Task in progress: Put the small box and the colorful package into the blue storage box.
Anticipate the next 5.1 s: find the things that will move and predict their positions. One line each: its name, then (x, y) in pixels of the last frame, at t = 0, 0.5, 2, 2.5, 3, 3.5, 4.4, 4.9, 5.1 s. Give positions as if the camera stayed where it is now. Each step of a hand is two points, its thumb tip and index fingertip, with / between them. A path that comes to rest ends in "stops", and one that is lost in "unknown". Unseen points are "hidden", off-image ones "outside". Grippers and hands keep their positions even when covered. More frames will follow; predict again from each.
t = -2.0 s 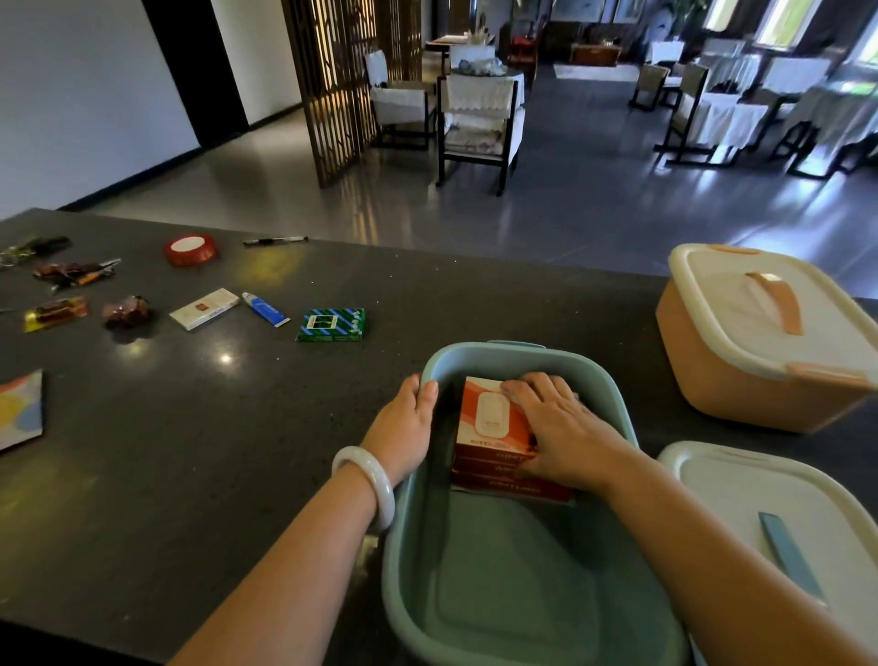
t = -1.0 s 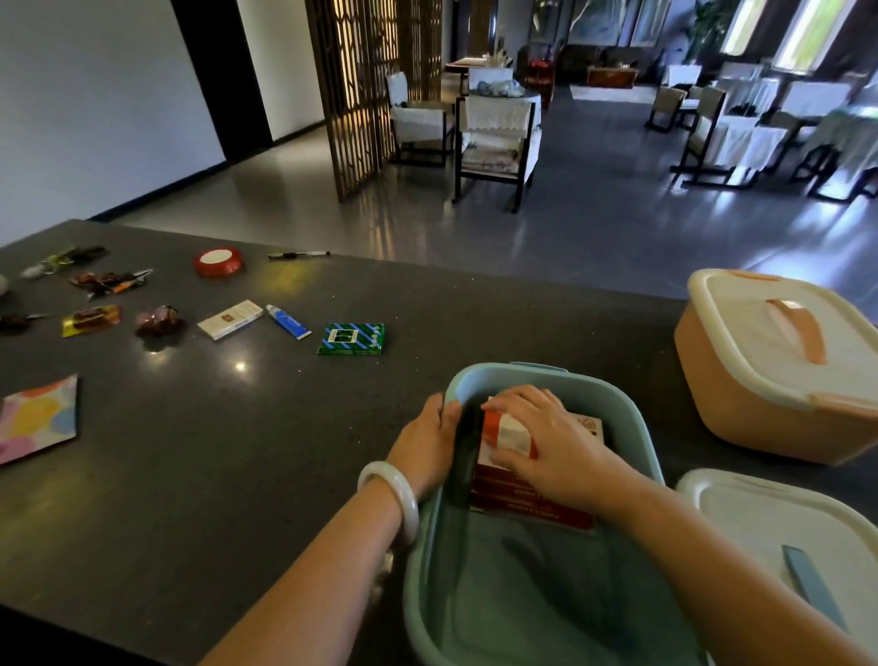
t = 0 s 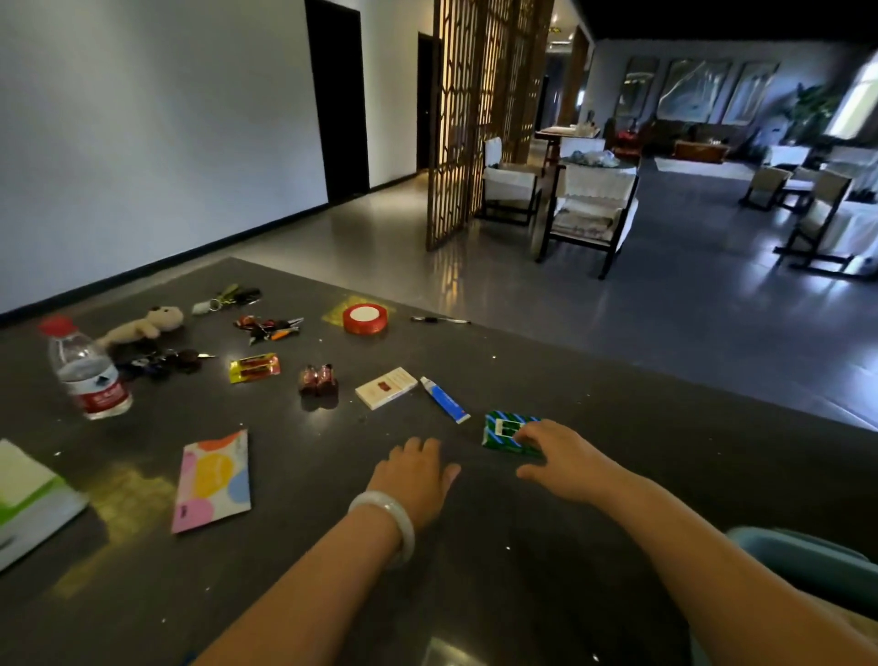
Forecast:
green and blue striped box: (512, 431) (512, 433) (498, 452) (592, 414) outside (842, 632) outside outside outside
small cream box: (386, 387) (386, 387) (390, 426) (480, 422) (814, 572) (790, 587) (787, 589) (801, 603) (813, 615)
left hand: (457, 462)/(439, 439) (436, 489)/(421, 439) (389, 445)/(387, 417) (486, 455)/(474, 406) (849, 630)/(810, 544) (834, 635)/(783, 562) (821, 636)/(776, 563) (845, 660)/(792, 580) outside/(802, 590)
right hand: (512, 468)/(511, 431) (507, 461)/(523, 399) (479, 465)/(522, 436) (573, 439)/(625, 410) outside (835, 665)/outside outside outside outside

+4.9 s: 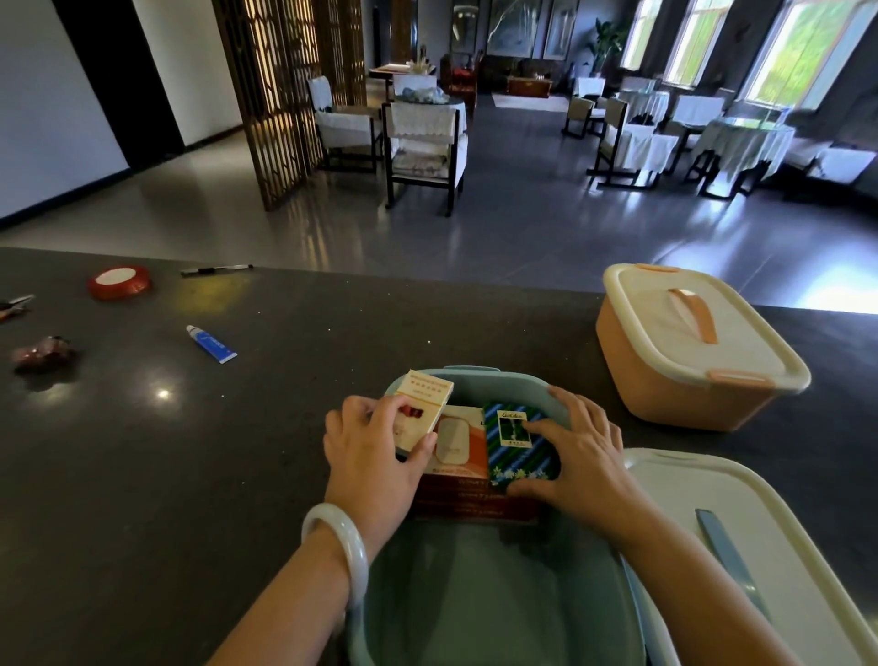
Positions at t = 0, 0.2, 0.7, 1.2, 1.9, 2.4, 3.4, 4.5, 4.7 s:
green and blue striped box: (517, 444) (520, 442) (516, 437) (519, 436) (516, 435) (505, 432) (511, 435) (482, 417) (476, 413)
small cream box: (416, 408) (423, 414) (441, 422) (469, 428) (466, 426) (453, 425) (458, 433) (409, 432) (409, 432)
left hand: (434, 434)/(409, 394) (442, 439)/(415, 398) (465, 441)/(434, 399) (485, 472)/(454, 413) (458, 455)/(458, 411) (450, 454)/(450, 407) (442, 457)/(455, 406) (259, 452)/(244, 416) (165, 451)/(153, 422)
right hand: (506, 484)/(517, 414) (509, 481)/(521, 407) (510, 478)/(525, 404) (509, 476)/(526, 403) (507, 480)/(523, 402) (504, 478)/(507, 396) (501, 479)/(514, 393) (320, 419)/(317, 375) (233, 427)/(227, 379)

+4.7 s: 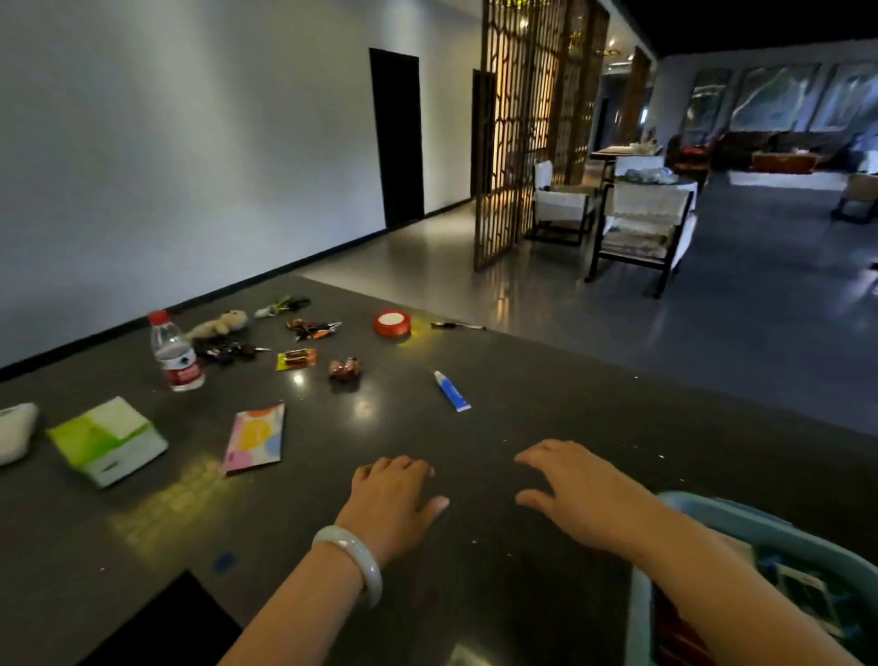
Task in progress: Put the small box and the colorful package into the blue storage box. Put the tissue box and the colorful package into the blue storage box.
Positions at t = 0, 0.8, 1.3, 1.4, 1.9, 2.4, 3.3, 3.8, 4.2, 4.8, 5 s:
colorful flat package: (255, 437) (255, 437) (251, 438) (248, 439) (239, 440) (270, 463) (295, 473) (403, 476) (656, 458) outside outside
green tissue pack: (108, 441) (108, 441) (108, 441) (108, 441) (110, 433) (167, 455) (206, 463) (300, 461) (484, 456) outside outside
left hand: (447, 492)/(437, 460) (248, 466)/(237, 432) (235, 468)/(229, 434) (221, 457)/(215, 427) (152, 435)/(136, 413) (192, 482)/(192, 438) (232, 483)/(202, 431) (316, 482)/(295, 422) (500, 499)/(492, 405) outside outside
right hand: (510, 494)/(504, 445) (266, 457)/(288, 422) (257, 447)/(281, 430) (255, 446)/(271, 436) (251, 444)/(259, 433) (289, 452)/(286, 444) (282, 503)/(315, 441) (390, 502)/(424, 450) (647, 488)/(694, 432) outside (874, 601)/outside

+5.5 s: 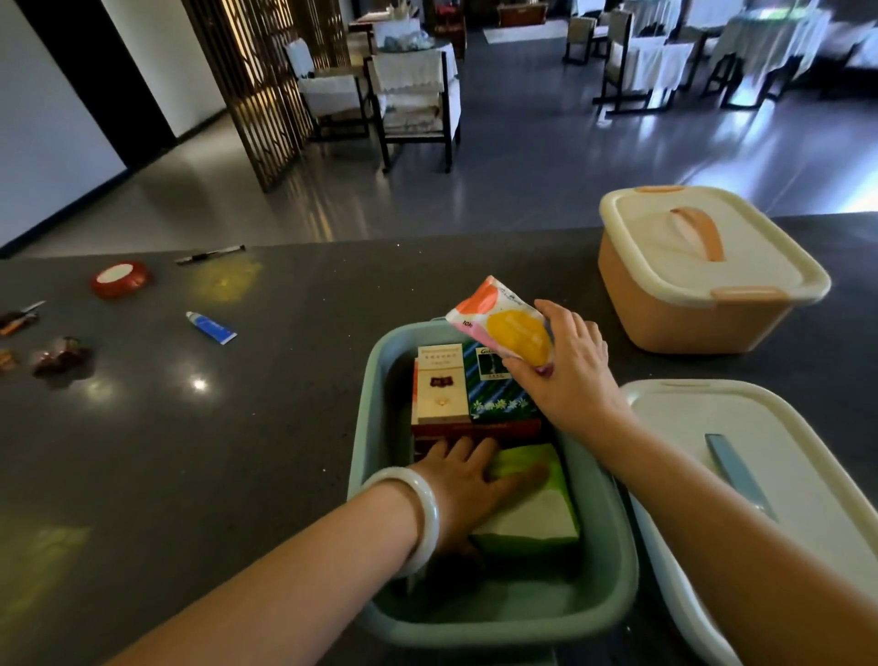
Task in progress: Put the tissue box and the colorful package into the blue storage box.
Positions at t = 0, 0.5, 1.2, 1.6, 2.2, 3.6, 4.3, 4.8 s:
colorful flat package: (508, 327) (509, 330) (508, 333) (507, 334) (505, 338) (477, 481) (486, 479) (486, 478)
green tissue pack: (514, 500) (511, 499) (507, 494) (507, 494) (505, 497) (500, 536) stops
left hand: (481, 552)/(548, 460) (454, 558)/(526, 463) (437, 535)/(524, 466) (450, 546)/(520, 463) (453, 533)/(512, 450) (387, 432)/(361, 375) stops
right hand: (503, 352)/(538, 295) (504, 356)/(536, 296) (504, 358)/(533, 297) (503, 360)/(533, 299) (502, 363)/(529, 301) (484, 526)/(476, 433) (486, 511)/(477, 426) (486, 516)/(478, 428)

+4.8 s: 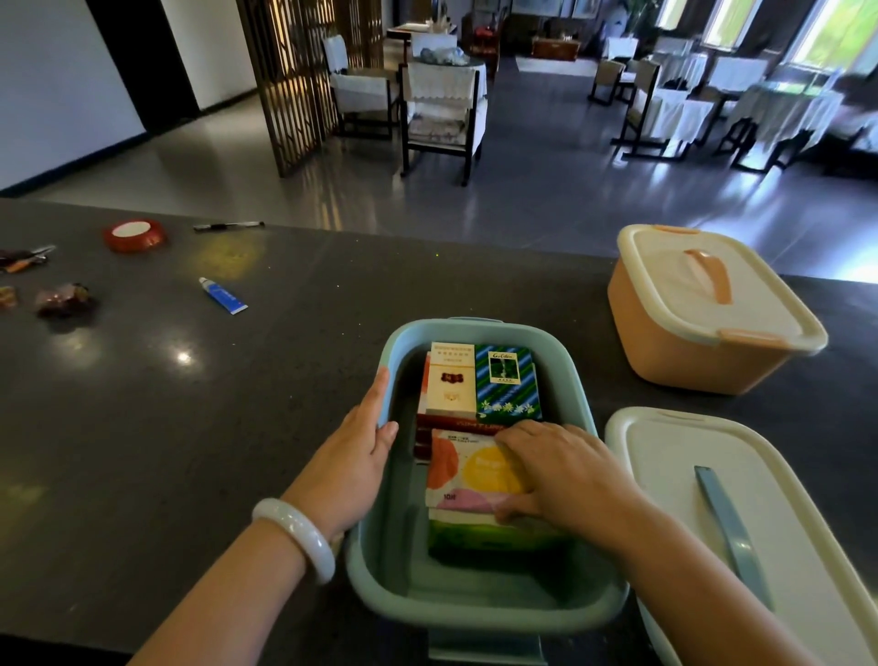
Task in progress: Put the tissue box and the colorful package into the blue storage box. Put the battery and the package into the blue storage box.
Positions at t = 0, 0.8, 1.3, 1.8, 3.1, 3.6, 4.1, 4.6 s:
colorful flat package: (490, 474) (513, 486) stops
pack of two large red batteries: (63, 299) (63, 299) (63, 299) (63, 299) (79, 324) (92, 330) (162, 365) (195, 390)
yellow carded battery package: (6, 297) (6, 297) (6, 297) (6, 297) outside (6, 333) (62, 369) (110, 384)
left hand: (400, 420)/(384, 358) (351, 410)/(339, 359) (117, 417)/(106, 355) (33, 385)/(18, 335) (15, 306)/outside (22, 341)/(6, 306) (55, 377)/(34, 345) (100, 394)/(93, 359)
right hand: (483, 511)/(484, 427) (405, 410)/(393, 367) (200, 396)/(179, 353) (80, 372)/(76, 335) (59, 340)/(87, 296) (73, 344)/(98, 302) (134, 387)/(168, 337) (167, 410)/(206, 358)

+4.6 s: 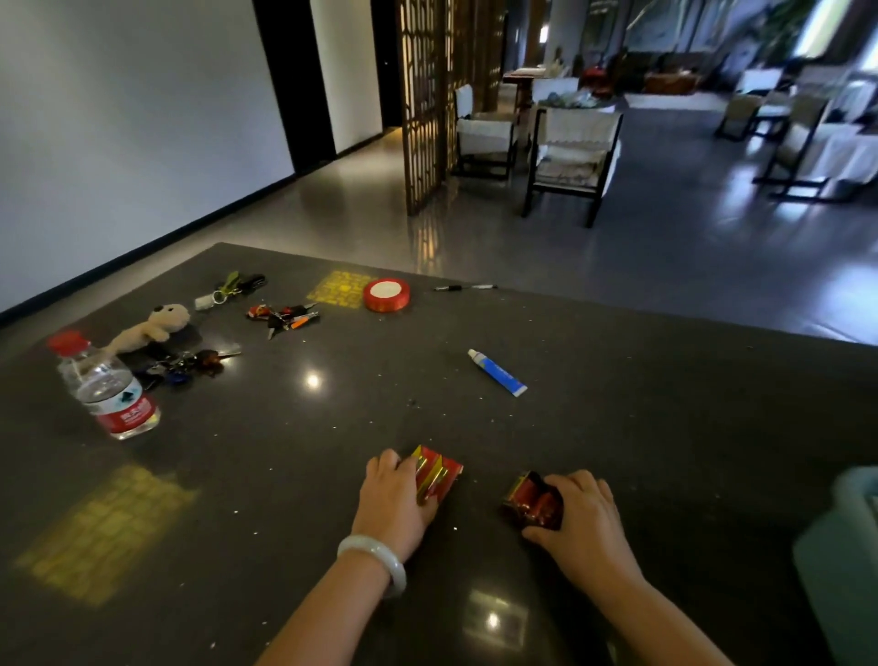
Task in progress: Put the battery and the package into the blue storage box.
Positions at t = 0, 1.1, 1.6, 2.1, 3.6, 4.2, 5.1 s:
pack of two large red batteries: (535, 500) outside outside outside outside outside outside
yellow carded battery package: (432, 474) outside outside outside outside stops
left hand: (441, 491)/(422, 446) outside outside outside outside outside outside
right hand: (520, 525)/(543, 463) outside outside outside outside outside outside

